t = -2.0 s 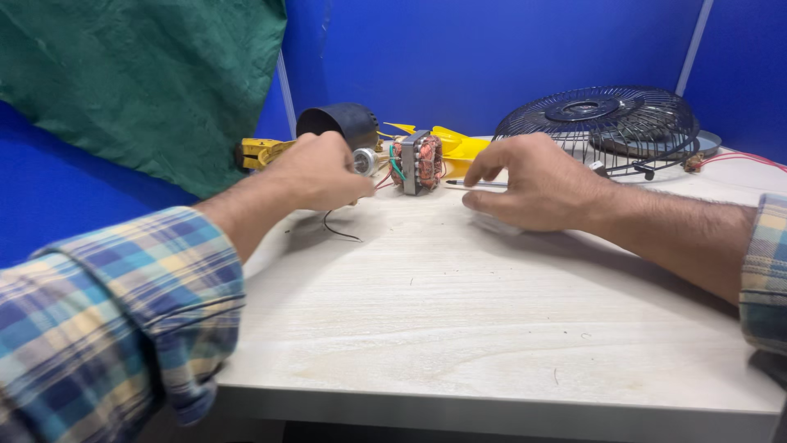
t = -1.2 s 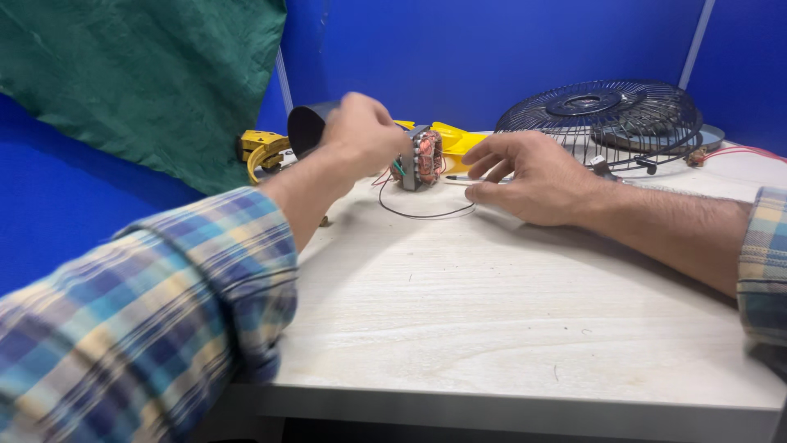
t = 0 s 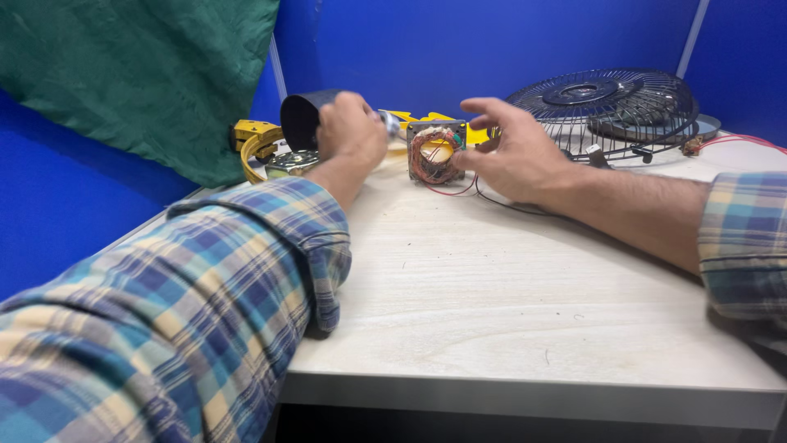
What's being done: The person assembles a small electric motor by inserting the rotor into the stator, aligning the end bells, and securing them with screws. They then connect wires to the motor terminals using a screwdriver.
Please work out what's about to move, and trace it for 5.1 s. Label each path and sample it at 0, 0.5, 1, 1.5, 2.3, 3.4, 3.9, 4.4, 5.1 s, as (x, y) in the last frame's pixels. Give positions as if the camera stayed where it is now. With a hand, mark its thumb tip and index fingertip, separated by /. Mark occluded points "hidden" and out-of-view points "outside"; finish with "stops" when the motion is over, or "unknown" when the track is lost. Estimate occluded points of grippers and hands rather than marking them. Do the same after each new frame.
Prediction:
silver rotor with shaft: (387, 126) (487, 131) (450, 141) (451, 126) (471, 124) (473, 120) (480, 120) (479, 128) (472, 136)
brass-colored motor end bell: (293, 165) (293, 165) (332, 180) (408, 103) (462, 101) (440, 125) (446, 121) (446, 132) (463, 191)
left hand: (376, 119)/(368, 121) (445, 47)/(419, 83) (360, 164)/(318, 131) (382, 67)/(411, 99) (455, 91)/(459, 87) (454, 116)/(440, 92) (461, 127)/(439, 95) (461, 136)/(446, 107) (481, 173)/(448, 179)
right hand: (455, 162)/(465, 106) (456, 143)/(456, 142) (457, 163)/(441, 142) (460, 138)/(464, 116) (480, 110)/(463, 118) (497, 119)/(493, 122) (505, 96)/(499, 124) (503, 102)/(499, 128) (502, 127)/(497, 132)

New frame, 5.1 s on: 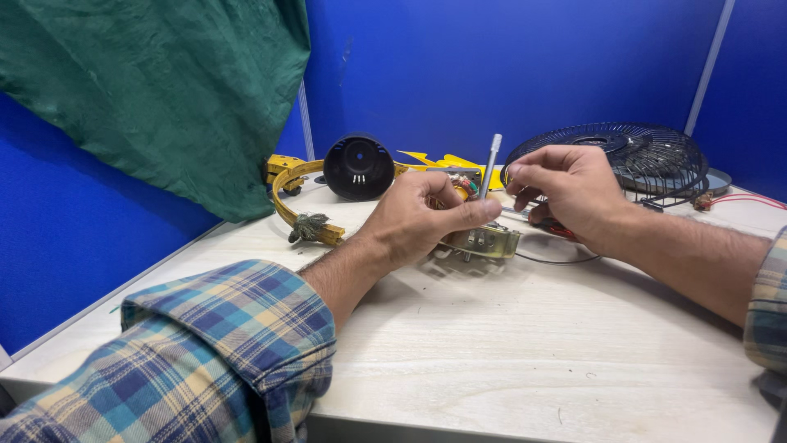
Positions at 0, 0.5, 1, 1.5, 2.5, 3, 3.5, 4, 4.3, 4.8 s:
copper-wound stator with wires: (460, 183) (462, 189) (525, 144) (499, 159) (485, 187) (467, 204) (475, 220) (481, 213) (468, 186) (467, 184)
silver rotor with shaft: (486, 182) (476, 197) (466, 198) (470, 201) (482, 115) (471, 121) (471, 118) (462, 121) (438, 122) (437, 116)
brass-colored motor end bell: (478, 240) (472, 247) (469, 237) (470, 230) (460, 205) (458, 201) (459, 200) (456, 200) (449, 190) (448, 187)
left hand: (495, 221)/(461, 222) (492, 238)/(463, 220) (487, 252)/(459, 219) (491, 248)/(461, 211) (485, 222)/(430, 141) (489, 216)/(434, 132) (492, 214)/(434, 130) (483, 212)/(428, 136) (461, 176)/(423, 148) (461, 177)/(414, 138)
right hand: (514, 171)/(509, 175) (468, 207)/(468, 170) (540, 106)/(516, 131) (531, 107)/(504, 128) (491, 173)/(482, 162) (485, 182)/(469, 174) (486, 175)/(473, 169) (492, 187)/(473, 176) (482, 203)/(481, 135) (522, 174)/(543, 91)

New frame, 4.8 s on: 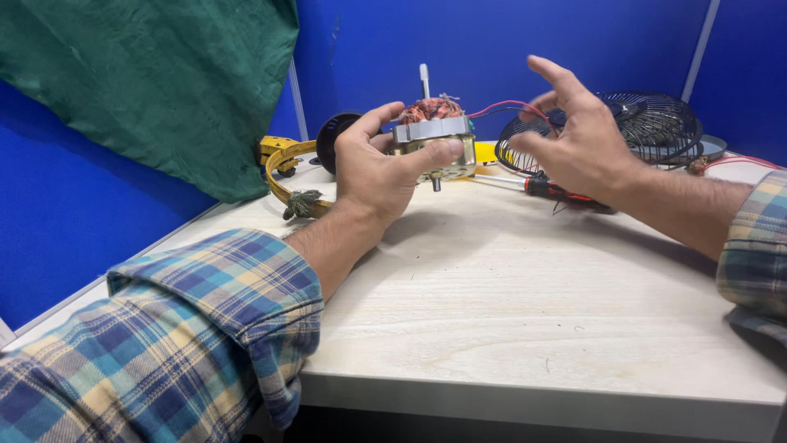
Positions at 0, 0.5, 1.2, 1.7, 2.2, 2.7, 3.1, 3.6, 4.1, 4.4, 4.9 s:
copper-wound stator with wires: (433, 124) (441, 123) (459, 130) (457, 131) (462, 130) (465, 122) (466, 127) (450, 154) (395, 119) (381, 109) (429, 110)
silver rotor with shaft: (425, 85) (437, 87) (454, 94) (447, 94) (449, 98) (453, 88) (447, 99) (422, 108) (362, 86) (344, 78) (384, 68)
brass-colored motor end bell: (439, 158) (447, 157) (459, 162) (458, 161) (462, 158) (463, 152) (466, 156) (459, 183) (414, 140) (404, 129) (455, 136)
left hand: (451, 145)/(404, 110) (456, 143)/(423, 115) (472, 189)/(434, 129) (473, 184)/(429, 136) (468, 185)/(434, 127) (465, 170)/(445, 110) (469, 177)/(437, 132) (467, 218)/(454, 134) (435, 165)/(399, 111) (431, 150)/(391, 94) (482, 153)/(430, 88)
right hand: (514, 143)/(533, 56) (466, 185)/(467, 116) (474, 191)/(501, 141) (474, 192)/(496, 138) (471, 191)/(491, 138) (470, 185)/(485, 125) (480, 185)/(490, 131) (476, 198)/(483, 130) (509, 126)/(501, 131) (460, 192)/(454, 193) (444, 193)/(449, 208)

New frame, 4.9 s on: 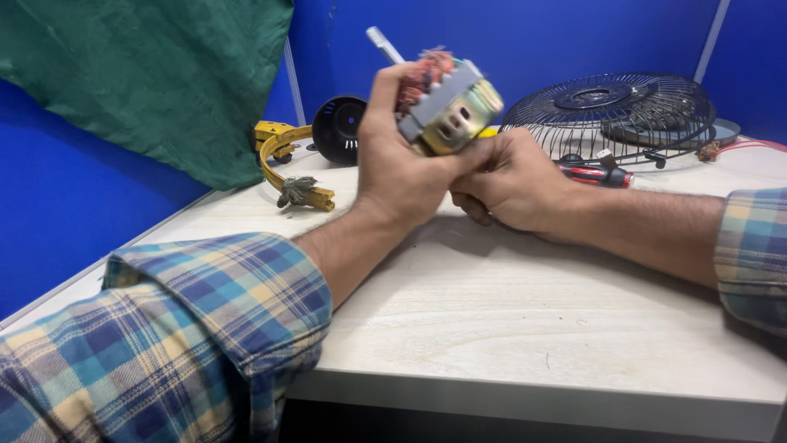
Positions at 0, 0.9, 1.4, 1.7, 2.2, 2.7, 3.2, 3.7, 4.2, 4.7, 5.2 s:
copper-wound stator with wires: (434, 94) (482, 153) (474, 158) (476, 175) (482, 171) (479, 169) (476, 171) (473, 170) (503, 158) stops
silver rotor with shaft: (387, 48) (483, 82) (473, 106) (459, 124) (480, 117) (479, 116) (478, 118) (471, 118) (510, 108) (504, 107) (501, 107)
brass-colored motor end bell: (461, 121) (481, 190) (475, 190) (479, 206) (496, 201) (491, 205) (490, 204) (487, 203) (510, 190) stops
black wire fan grille: (607, 116) (607, 116) (607, 116) (607, 116) (607, 116) (607, 116) (607, 116) (606, 121) (603, 110) (589, 118) (593, 132)
left hand: (489, 139)/(436, 70) (463, 193)/(491, 93) (430, 197)/(439, 150) (440, 207)/(451, 151) (488, 217)/(468, 158) (486, 213)/(466, 169) (483, 218)/(452, 161) (489, 214)/(463, 173) (516, 198)/(488, 163) stops
right hand: (448, 181)/(453, 197) (501, 105)/(459, 153) (491, 118)/(468, 152) (473, 127)/(466, 158) (491, 125)/(481, 152) (497, 122)/(477, 154) (513, 125)/(502, 141) (716, 108)/(715, 108) (703, 114)/(698, 119) (718, 118)/(704, 107) (680, 131)/(673, 122)

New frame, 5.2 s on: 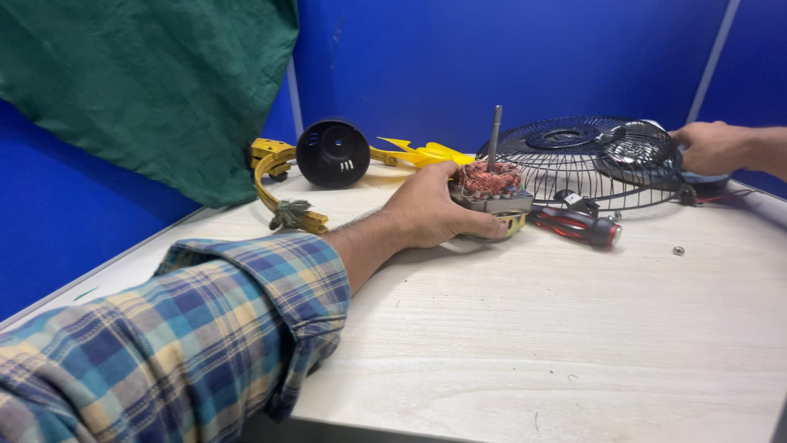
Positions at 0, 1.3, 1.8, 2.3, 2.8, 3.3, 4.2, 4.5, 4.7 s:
copper-wound stator with wires: (492, 190) (485, 182) (484, 188) (483, 189) (485, 193) (485, 190) (484, 204) stops
silver rotor with shaft: (494, 140) (487, 139) (490, 141) (483, 141) (489, 156) (488, 149) (498, 127) stops
brass-colored motor end bell: (500, 224) (485, 215) (487, 219) (487, 222) (490, 226) (490, 223) (492, 231) stops
silver-topped motor end bell: hidden (575, 112) (550, 148) (552, 149) (504, 106) (491, 110) (490, 165) stops
left hand: (504, 233)/(477, 190) (486, 219)/(471, 196) (487, 224)/(467, 194) (487, 228)/(466, 197) (483, 233)/(468, 184) (485, 233)/(468, 185) (488, 239)/(479, 191) (488, 238)/(478, 190) (487, 234)/(464, 165)
right hand: (667, 167)/(661, 157) (606, 69)/(571, 95) (575, 146)/(555, 120) (557, 176)/(561, 114) (509, 93)/(527, 105) (504, 88)/(507, 132) (553, 100)/(558, 116) (527, 140)/(528, 110) (510, 170)/(521, 110)

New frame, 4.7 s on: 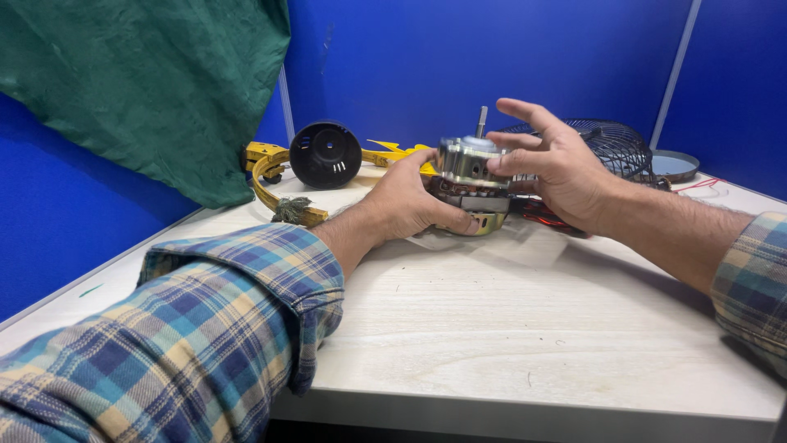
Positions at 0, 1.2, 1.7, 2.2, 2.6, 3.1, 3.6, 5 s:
copper-wound stator with wires: (472, 199) (471, 202) (467, 203) (482, 186) (466, 206) (393, 163) (431, 204) (434, 207)
silver rotor with shaft: (481, 123) (478, 132) (474, 131) (499, 117) (475, 127) (363, 91) (436, 125) (430, 132)
brass-colored motor end bell: (481, 221) (479, 221) (473, 222) (488, 202) (462, 218) (395, 181) (425, 218) (431, 222)
silver-topped motor end bell: (473, 162) (471, 177) (468, 177) (481, 155) (469, 168) (383, 135) (432, 172) (434, 179)
left hand: (473, 227)/(450, 161) (475, 234)/(446, 140) (476, 235)/(461, 151) (482, 203)/(445, 95) (455, 131)/(474, 160) (352, 112)/(388, 133) (409, 134)/(418, 157) (415, 144)/(412, 168)
right hand: (494, 164)/(503, 107) (509, 210)/(480, 128) (506, 214)/(485, 129) (500, 132)/(473, 149) (493, 127)/(464, 165) (518, 126)/(510, 127) (491, 168)/(490, 171) (582, 203)/(603, 202)

